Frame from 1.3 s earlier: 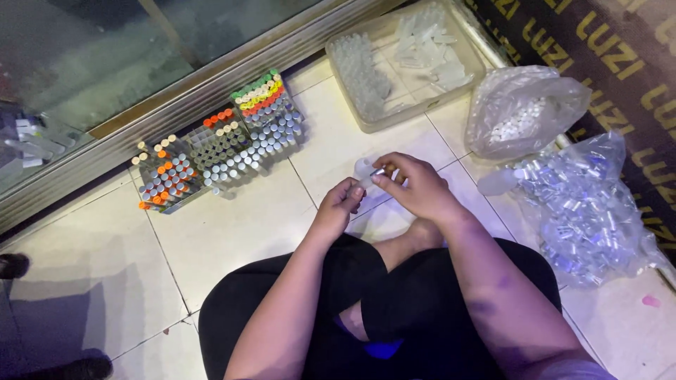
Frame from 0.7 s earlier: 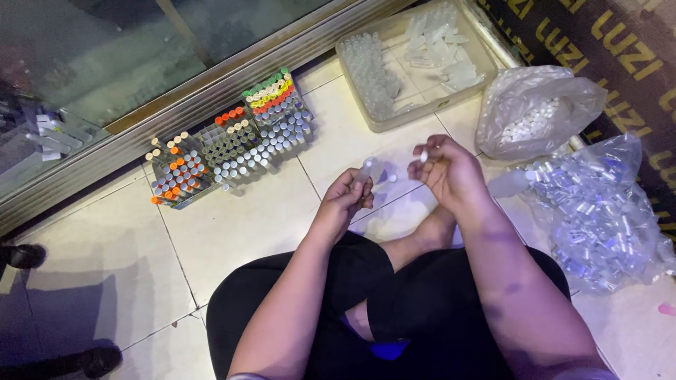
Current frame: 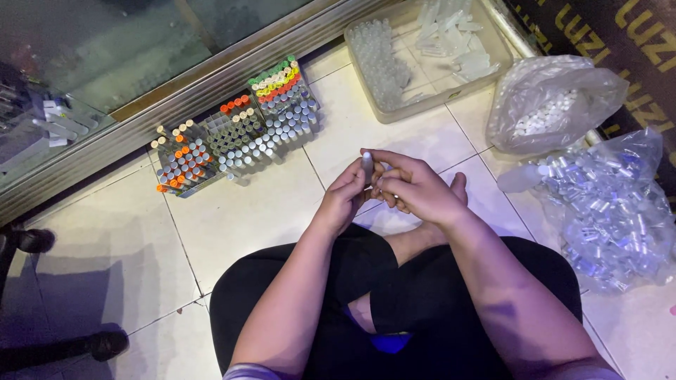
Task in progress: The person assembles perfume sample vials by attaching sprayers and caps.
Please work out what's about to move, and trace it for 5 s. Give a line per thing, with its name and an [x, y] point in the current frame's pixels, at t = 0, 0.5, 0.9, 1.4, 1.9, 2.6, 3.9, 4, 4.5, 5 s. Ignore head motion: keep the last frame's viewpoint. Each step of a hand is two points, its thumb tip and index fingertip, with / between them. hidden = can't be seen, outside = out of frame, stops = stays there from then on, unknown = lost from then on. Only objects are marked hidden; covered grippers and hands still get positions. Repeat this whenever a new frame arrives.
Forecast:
silver metal cap: hidden hidden hidden hidden [389, 176] [387, 213] [396, 176] [397, 174] [388, 160] [387, 170]
left hand: [367, 169]/[386, 164] [365, 172]/[367, 166] [371, 174]/[359, 170] [375, 175]/[364, 161] [361, 165]/[373, 165] [374, 173]/[370, 161] [372, 171]/[351, 170] [376, 173]/[355, 171] [389, 183]/[373, 171] [388, 183]/[375, 169]
right hand: [382, 184]/[365, 157] [370, 194]/[358, 152] [373, 200]/[362, 156] [377, 204]/[356, 175] [385, 185]/[373, 154] [374, 209]/[363, 156] [380, 203]/[361, 182] [396, 187]/[376, 152] [382, 167]/[390, 152] [392, 164]/[396, 171]

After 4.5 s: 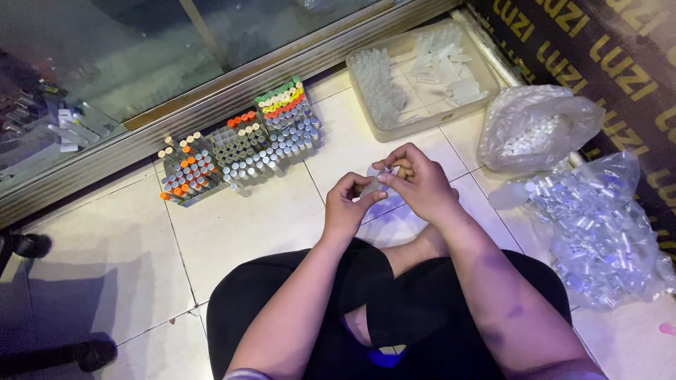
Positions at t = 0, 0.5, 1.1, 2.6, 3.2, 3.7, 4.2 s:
frosted vial with white tip: [371, 187] [365, 188] [366, 189] [367, 192] [370, 192] [358, 158] [345, 160]
silver metal cap: [384, 172] [384, 182] [386, 181] [389, 185] [390, 187] [371, 149] [348, 152]
left hand: [385, 194]/[371, 183] [384, 194]/[372, 180] [385, 193]/[374, 180] [387, 196]/[377, 180] [387, 196]/[378, 181] [345, 208]/[336, 188] [328, 188]/[322, 183]
right hand: [379, 178]/[387, 165] [389, 176]/[392, 183] [392, 178]/[388, 167] [388, 193]/[388, 182] [384, 198]/[384, 184] [367, 161]/[366, 149] [350, 156]/[351, 152]

